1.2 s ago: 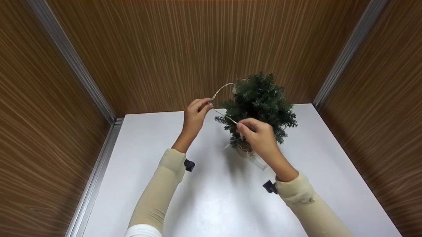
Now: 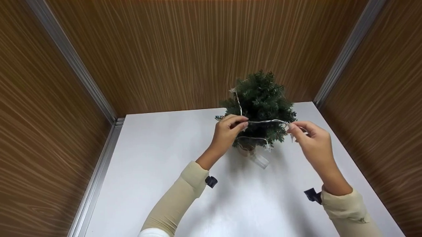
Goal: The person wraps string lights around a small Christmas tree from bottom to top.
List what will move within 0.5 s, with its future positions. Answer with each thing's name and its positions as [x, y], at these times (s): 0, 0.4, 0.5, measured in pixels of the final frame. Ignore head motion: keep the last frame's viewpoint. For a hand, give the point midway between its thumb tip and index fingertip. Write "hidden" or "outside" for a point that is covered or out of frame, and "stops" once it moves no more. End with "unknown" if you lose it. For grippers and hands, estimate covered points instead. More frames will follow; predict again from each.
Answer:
right hand: [292, 125] [296, 112] [295, 109]

